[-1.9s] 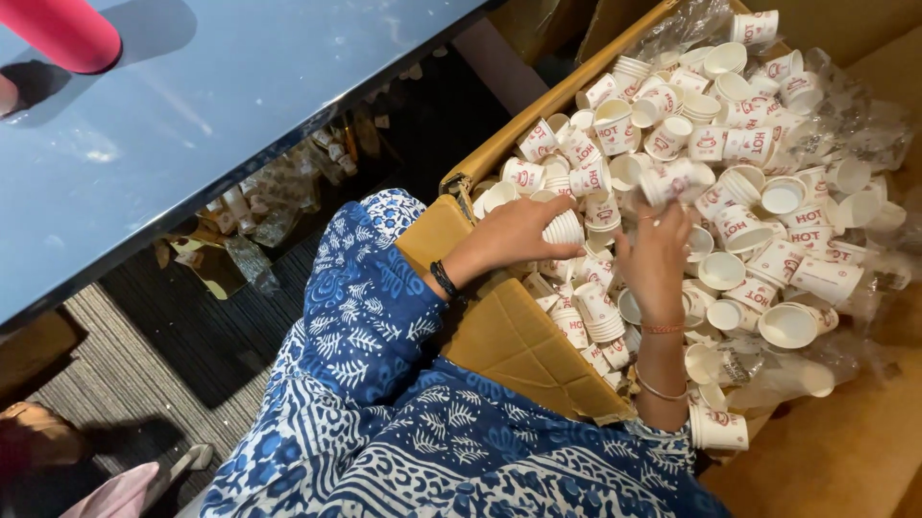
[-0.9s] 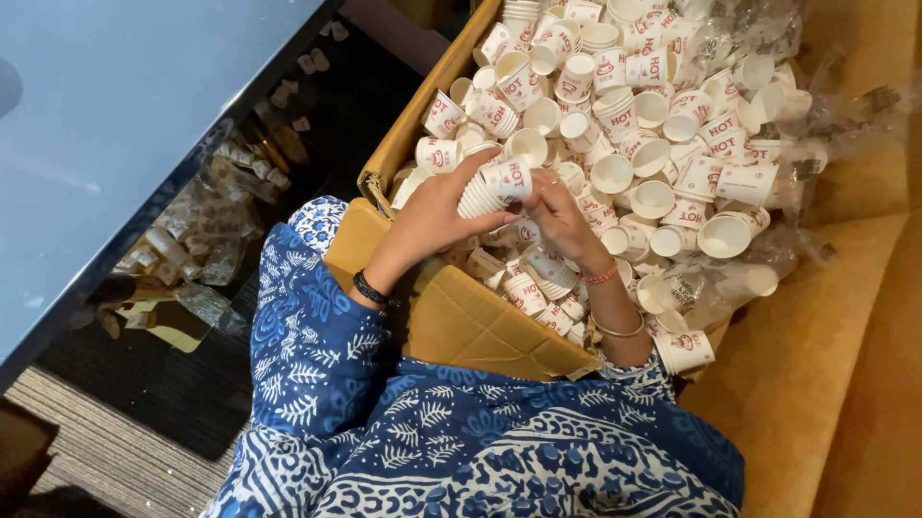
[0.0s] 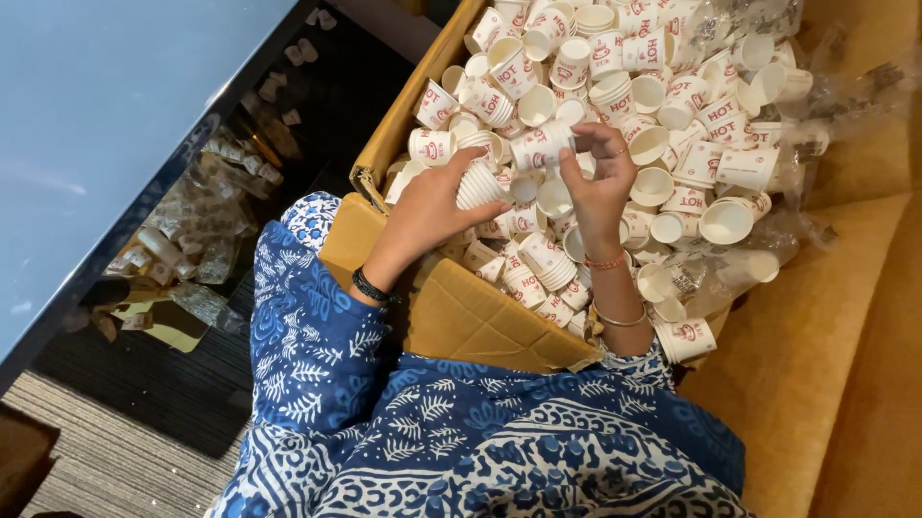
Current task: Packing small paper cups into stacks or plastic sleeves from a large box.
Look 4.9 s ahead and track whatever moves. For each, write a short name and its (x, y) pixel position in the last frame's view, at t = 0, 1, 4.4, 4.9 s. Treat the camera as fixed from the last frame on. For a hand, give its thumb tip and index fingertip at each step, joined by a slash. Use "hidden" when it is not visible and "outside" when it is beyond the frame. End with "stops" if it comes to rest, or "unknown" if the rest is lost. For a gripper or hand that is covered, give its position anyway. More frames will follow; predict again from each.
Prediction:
tall stack of white paper cups: (480, 187) (479, 188) (493, 211) (494, 202)
left hand: (505, 209)/(483, 148) (499, 216)/(481, 136) (447, 322)/(448, 266) (490, 382)/(493, 324)
right hand: (562, 152)/(578, 129) (563, 173)/(583, 159) unknown

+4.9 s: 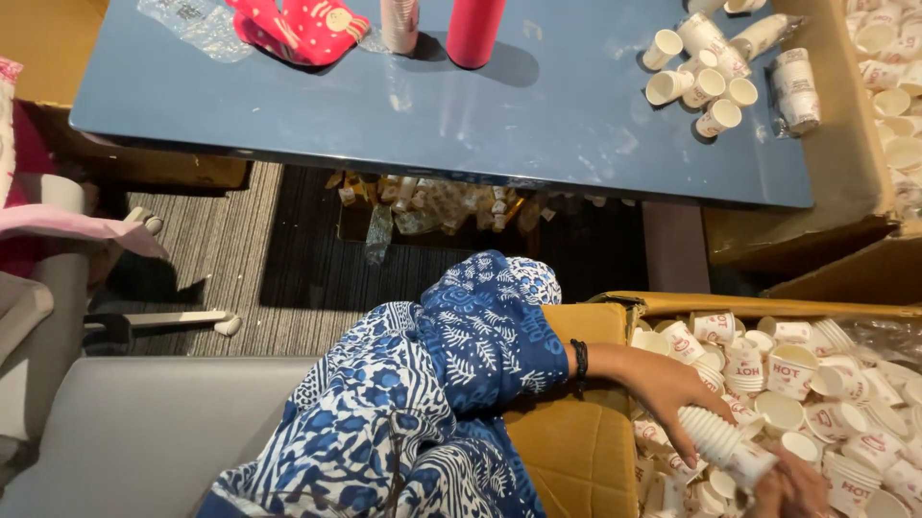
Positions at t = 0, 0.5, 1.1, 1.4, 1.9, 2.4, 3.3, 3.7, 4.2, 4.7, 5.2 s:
tall stack of white paper cups: (709, 432) (705, 451) (701, 431) (692, 447) (696, 451) (694, 440) (706, 442) (704, 479) outside outside outside
clear plastic sleeve: (886, 340) (886, 340) (886, 340) (886, 340) (886, 340) (886, 340) (886, 340) (886, 340) (906, 364) outside outside
white paper cup: hidden hidden hidden hidden (761, 500) (743, 465) hidden hidden hidden hidden hidden
left hand: (548, 515)/(593, 486) (668, 467)/(704, 433) (682, 462)/(693, 424) (677, 480)/(697, 434) (676, 478)/(698, 435) (688, 477)/(727, 431) (703, 471)/(716, 428) (683, 489)/(746, 475) (702, 419)/(712, 377) (837, 355)/(859, 353) (899, 385)/(909, 380)

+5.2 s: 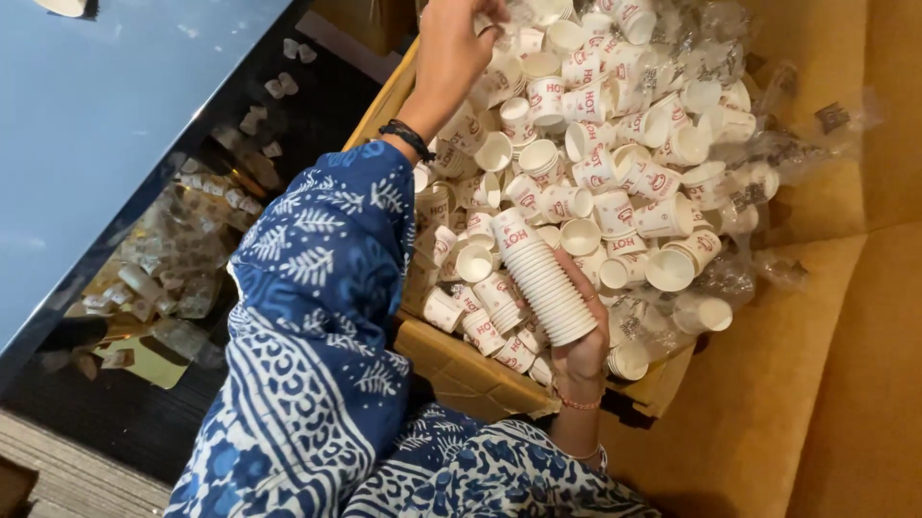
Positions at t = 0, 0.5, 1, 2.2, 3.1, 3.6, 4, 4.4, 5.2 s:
tall stack of white paper cups: (543, 278) (558, 268) (561, 266) (544, 286) (587, 285) (530, 300) (531, 322) (537, 319) (521, 274)
clear plastic sleeve: (530, 17) (473, 174) (488, 165) (485, 175) (502, 231) (487, 199) (533, 220) (542, 221) (470, 223)
left hand: (493, 31)/(491, 21) (459, 213)/(446, 200) (458, 212)/(455, 212) (492, 258)/(485, 258) (464, 260)/(487, 248) (470, 229)/(469, 230) (463, 247)/(473, 237) (468, 255)/(482, 237) (534, 345)/(544, 330)
right hand: (575, 291)/(558, 255) (592, 283)/(573, 244) (597, 287)/(578, 244) (592, 336)/(570, 264) (636, 345)/(618, 280) (568, 320)/(549, 285) (597, 360)/(532, 262) (605, 348)/(542, 269) (554, 292)/(563, 279)

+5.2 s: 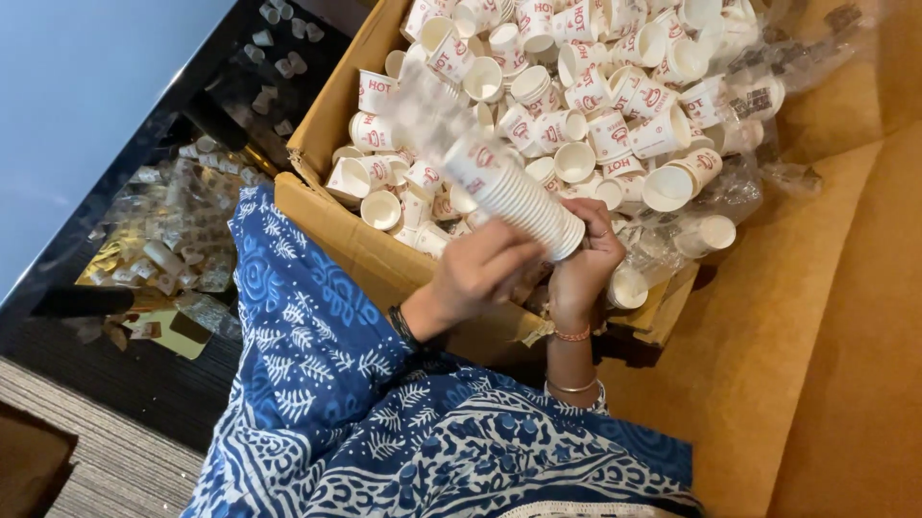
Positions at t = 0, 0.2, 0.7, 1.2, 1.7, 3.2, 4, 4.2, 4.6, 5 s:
tall stack of white paper cups: (514, 197) (499, 196) (513, 192) (521, 197) (518, 121) outside hidden hidden hidden hidden
clear plastic sleeve: (454, 141) (466, 179) (520, 204) (520, 193) (516, 111) outside hidden hidden hidden hidden
stack of white paper cups: hidden hidden hidden hidden hidden hidden (458, 194) (450, 207) (455, 209) (422, 196)
short stack of red-printed paper cups: hidden hidden hidden hidden hidden hidden (545, 161) (492, 188) (494, 197) (524, 160)
left hand: (529, 263)/(536, 245) (546, 252)/(551, 238) (558, 252)/(568, 236) (503, 201)/(527, 158) (524, 213)/(535, 178) outside (473, 216)/(459, 167) (480, 237)/(471, 173) (465, 239)/(459, 152) (454, 206)/(422, 151)
right hand: (553, 218)/(561, 203) (550, 217)/(577, 195) (558, 222)/(567, 192) (540, 226)/(540, 199) (564, 269)/(537, 209) (513, 226)/(504, 202) (582, 129)/(559, 124) (534, 159)/(505, 152) (520, 170)/(488, 164) (557, 142)/(528, 125)

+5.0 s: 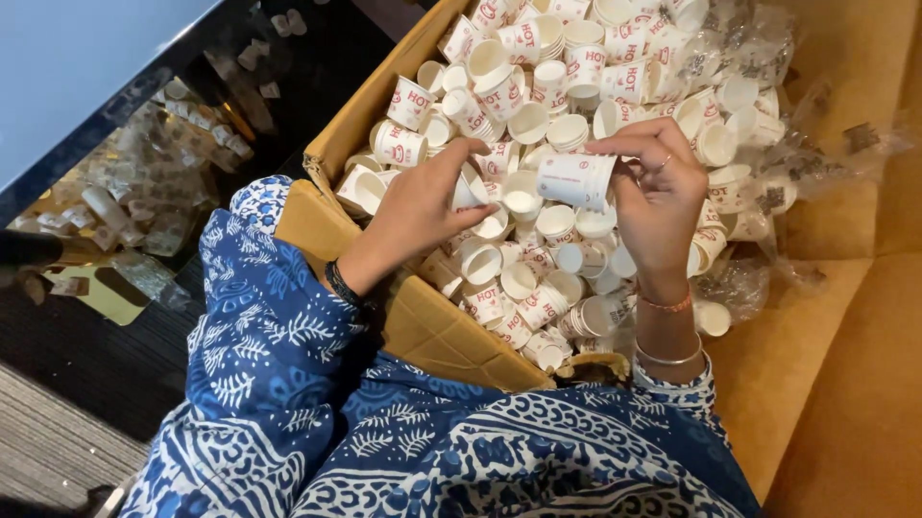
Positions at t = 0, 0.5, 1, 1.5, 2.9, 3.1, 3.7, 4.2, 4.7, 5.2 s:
stack of white paper cups: (468, 190) (484, 199) (494, 199) (490, 196) (485, 198) (483, 204) (491, 208) (482, 188) (483, 191) (495, 189)
short stack of red-printed paper cups: (578, 180) (579, 178) (557, 177) (559, 148) hidden hidden hidden hidden hidden hidden
white paper cup: hidden hidden hidden hidden (557, 146) (492, 195) hidden hidden hidden hidden
few nested white paper cups: hidden hidden hidden hidden hidden hidden (584, 142) (532, 144) (532, 174) (520, 178)
left hand: (496, 207)/(481, 146) (502, 229)/(501, 176) (514, 233)/(517, 168) (506, 219)/(505, 155) (515, 221)/(503, 172) (504, 228)/(492, 173) (512, 233)/(507, 187) (516, 214)/(498, 158) (513, 217)/(501, 173) (512, 218)/(513, 155)
right hand: (611, 171)/(594, 148) (612, 165)/(605, 138) (593, 174)/(569, 120) (553, 180)/(556, 169) (555, 176)/(562, 114) (503, 228)/(479, 164) (575, 170)/(578, 154) (538, 173)/(542, 152) (554, 193)/(553, 146) (534, 201)/(530, 155)

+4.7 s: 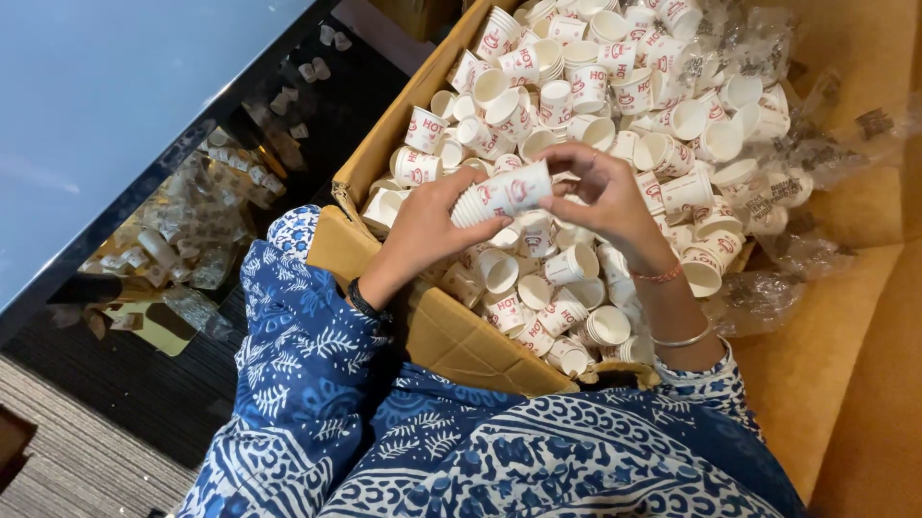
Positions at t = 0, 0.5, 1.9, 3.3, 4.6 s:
stack of white paper cups: (475, 206) (486, 203) (482, 218) (491, 224) (477, 201)
few nested white paper cups: (520, 187) (509, 191) (525, 205) (551, 165) hidden
left hand: (506, 228)/(491, 188) (504, 229)/(500, 170) (507, 242)/(507, 185) (513, 247)/(513, 195) (499, 217)/(483, 162)
right hand: (543, 203)/(538, 159) (524, 211)/(517, 169) (538, 181)/(543, 175) (536, 174)/(555, 140) (536, 168)/(550, 143)

